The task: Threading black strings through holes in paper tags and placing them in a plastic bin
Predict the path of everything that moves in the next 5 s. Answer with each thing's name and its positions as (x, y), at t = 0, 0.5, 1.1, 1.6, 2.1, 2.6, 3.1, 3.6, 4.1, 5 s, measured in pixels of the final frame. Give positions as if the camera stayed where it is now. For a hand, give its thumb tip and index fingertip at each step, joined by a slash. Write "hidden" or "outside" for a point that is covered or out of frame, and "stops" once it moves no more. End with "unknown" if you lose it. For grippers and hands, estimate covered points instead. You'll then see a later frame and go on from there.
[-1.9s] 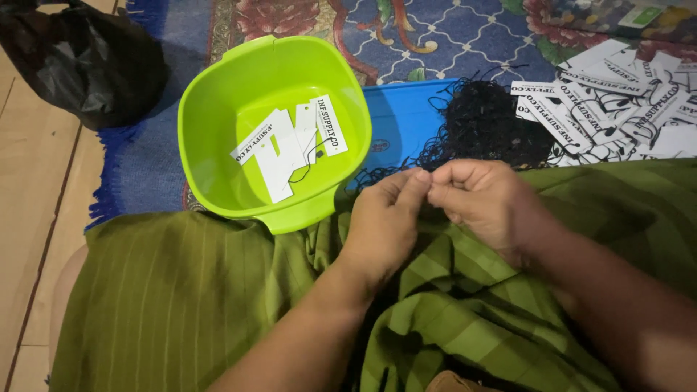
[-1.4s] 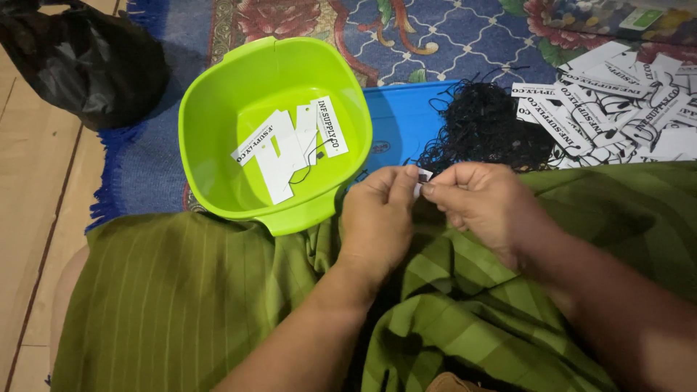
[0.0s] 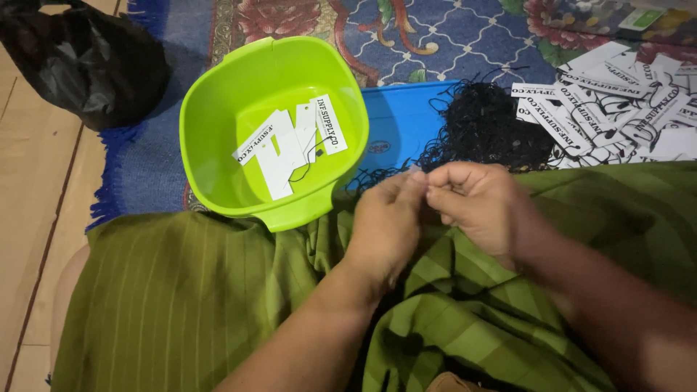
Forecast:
lime green plastic bin: (273, 127) (273, 127) (273, 127) (272, 119) (263, 124) (267, 133) (268, 141) stops
white paper tag: hidden (413, 209) (433, 206) hidden hidden hidden hidden hidden hidden hidden
white paper tag: hidden hidden hidden hidden hidden (289, 129) (292, 109) (430, 229) (420, 213) (430, 222)
black string: hidden (423, 174) (452, 177) hidden hidden hidden hidden hidden hidden hidden
left hand: (422, 176)/(427, 181) (414, 172)/(419, 178) (419, 179)/(412, 160) (299, 168)/(285, 142) (280, 164)/(280, 168) (265, 154)/(266, 157) (265, 114)/(263, 93) (414, 207)/(419, 206) (408, 202)/(416, 203) (407, 204)/(414, 202)
right hand: (423, 193)/(420, 194) (434, 186)/(427, 177) (463, 187)/(449, 173) (575, 135)/(558, 118) (452, 196)/(445, 180) (475, 195)/(468, 184) (469, 179)/(472, 177) (439, 214)/(434, 215) (424, 208)/(425, 215) (427, 199)/(425, 199)

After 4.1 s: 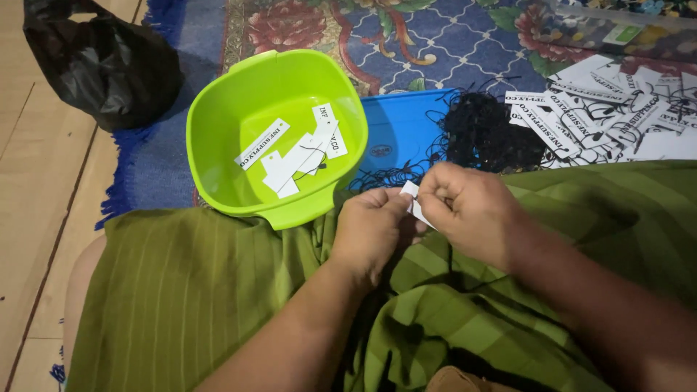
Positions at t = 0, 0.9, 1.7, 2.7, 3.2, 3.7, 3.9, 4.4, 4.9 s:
white paper tag: (419, 207) (429, 215) (417, 237) (417, 204) (421, 191) (415, 184) (412, 182) (408, 177) (368, 172)
black string: (414, 203) hidden hidden (422, 170) hidden hidden hidden hidden hidden
left hand: (408, 196)/(416, 198) (407, 197)/(414, 195) (423, 186)/(426, 173) (421, 176)/(427, 168) (412, 163)/(424, 163) (412, 197)/(414, 201) (413, 197)/(412, 201) (413, 192)/(414, 196) (371, 177)/(368, 158)
right hand: (423, 201)/(424, 208) (426, 192)/(425, 192) (429, 178)/(419, 173) (484, 163)/(469, 138) (435, 202)/(429, 194) (408, 199)/(396, 175) (419, 190)/(408, 186) (435, 209)/(415, 183) (478, 191)/(471, 196)

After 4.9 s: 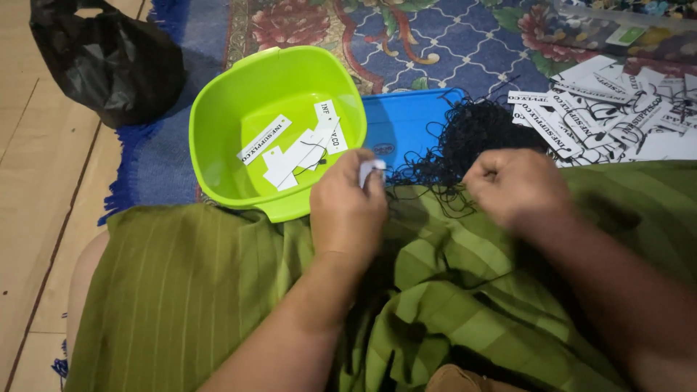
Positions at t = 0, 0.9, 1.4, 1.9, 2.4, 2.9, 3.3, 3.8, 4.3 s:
white paper tag: (370, 172) (409, 188) (414, 193) (406, 202) (408, 202) (412, 205) (412, 204) (418, 174) (415, 164)
black string: hidden (413, 184) (412, 175) (411, 166) (418, 169) hidden hidden hidden (412, 170)
left hand: (374, 177)/(370, 158) (400, 184)/(409, 168) (415, 173)/(422, 172) (398, 159)/(407, 165) (402, 159)/(414, 177) (410, 162)/(424, 176) (408, 161)/(415, 171) (433, 180)/(437, 189) (430, 165)/(435, 183)
right hand: (480, 192)/(474, 197) (430, 195)/(418, 195) (429, 183)/(422, 191) (431, 173)/(423, 181) (433, 173)/(428, 176) (416, 179)/(413, 189) (427, 179)/(419, 186) (434, 184)/(431, 189) (425, 180)/(420, 183)

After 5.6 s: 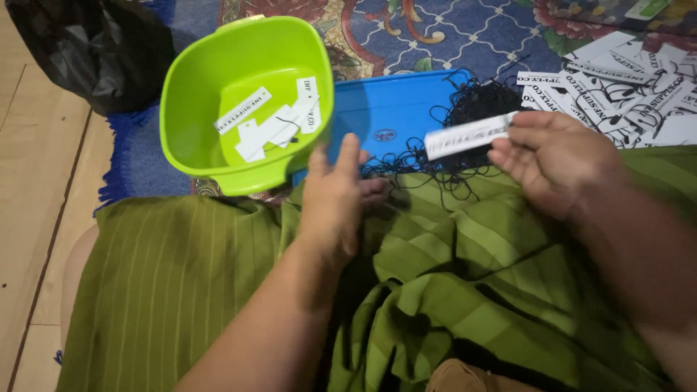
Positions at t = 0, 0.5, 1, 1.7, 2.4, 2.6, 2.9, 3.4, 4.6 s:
lime green plastic bin: (247, 101) (217, 84) (215, 91) (215, 91) (215, 91) (215, 91) (204, 91) (197, 97) (193, 97)
white paper tag: (470, 135) (609, 70) stops
black string: hidden hidden hidden hidden (420, 174) (423, 202) (428, 201) stops
left hand: (347, 139)/(330, 143) (273, 124)/(235, 147) (400, 179)/(374, 147) (418, 183)/(423, 184) (406, 177)/(410, 173) (348, 136)/(336, 113) (263, 123)/(259, 124) (268, 166)/(240, 123) (250, 153)/(241, 163)
right hand: (524, 131)/(516, 123) (605, 117)/(625, 102) (473, 193)/(474, 184) (499, 118)/(498, 116) (433, 178)/(421, 168) (440, 184)/(430, 182) (448, 187)/(433, 180) (456, 186)/(442, 179) (460, 186)/(447, 180)

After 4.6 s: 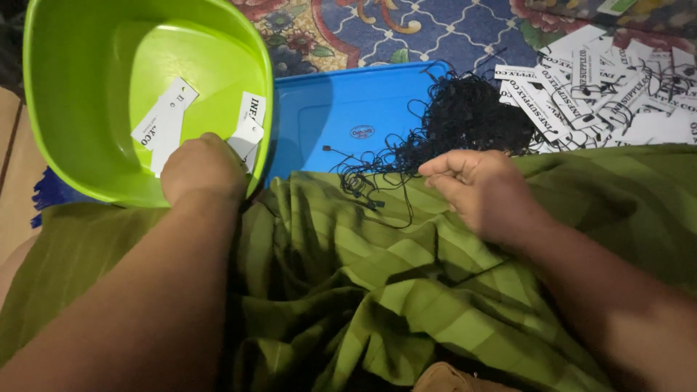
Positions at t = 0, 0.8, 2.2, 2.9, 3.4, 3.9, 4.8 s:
lime green plastic bin: (149, 94) (169, 93) (160, 96) stops
white paper tag: hidden hidden (417, 200) (433, 219) (378, 203) (384, 187) (396, 153)
black string: (408, 203) (403, 196) (391, 214) (389, 189) (387, 174) hidden hidden
left hand: (219, 153)/(210, 163) (152, 124)/(159, 124) (385, 179)/(388, 154) (405, 182)/(414, 162) (366, 174)/(377, 162) (394, 160)/(393, 160) (408, 156)/(412, 166)
right hand: (439, 185)/(425, 179) (435, 171)/(433, 170) (406, 181)/(400, 166) (425, 163)/(407, 163) (402, 190)/(400, 181) (402, 187)/(398, 197) (401, 170)/(399, 181)

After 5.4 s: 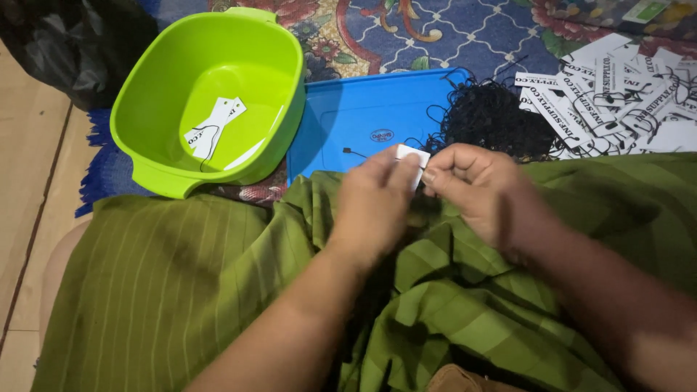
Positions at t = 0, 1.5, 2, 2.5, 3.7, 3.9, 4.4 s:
white paper tag: (413, 167) (418, 191) (418, 160) (415, 176) (422, 174) (422, 173) (475, 119)
black string: (423, 169) (425, 157) (423, 160) (421, 163) (416, 182) (446, 166) (511, 131)
left hand: (422, 160)/(409, 160) (410, 150)/(416, 156) (425, 171)/(431, 186) (416, 171)/(419, 187) (426, 179)/(421, 189) (430, 181)/(423, 186) (386, 161)/(389, 164)
right hand: (431, 176)/(421, 181) (429, 174)/(423, 178) (428, 183)/(423, 183) (434, 181)/(426, 175) (437, 168)/(431, 171) (438, 169)/(430, 167) (530, 132)/(526, 133)

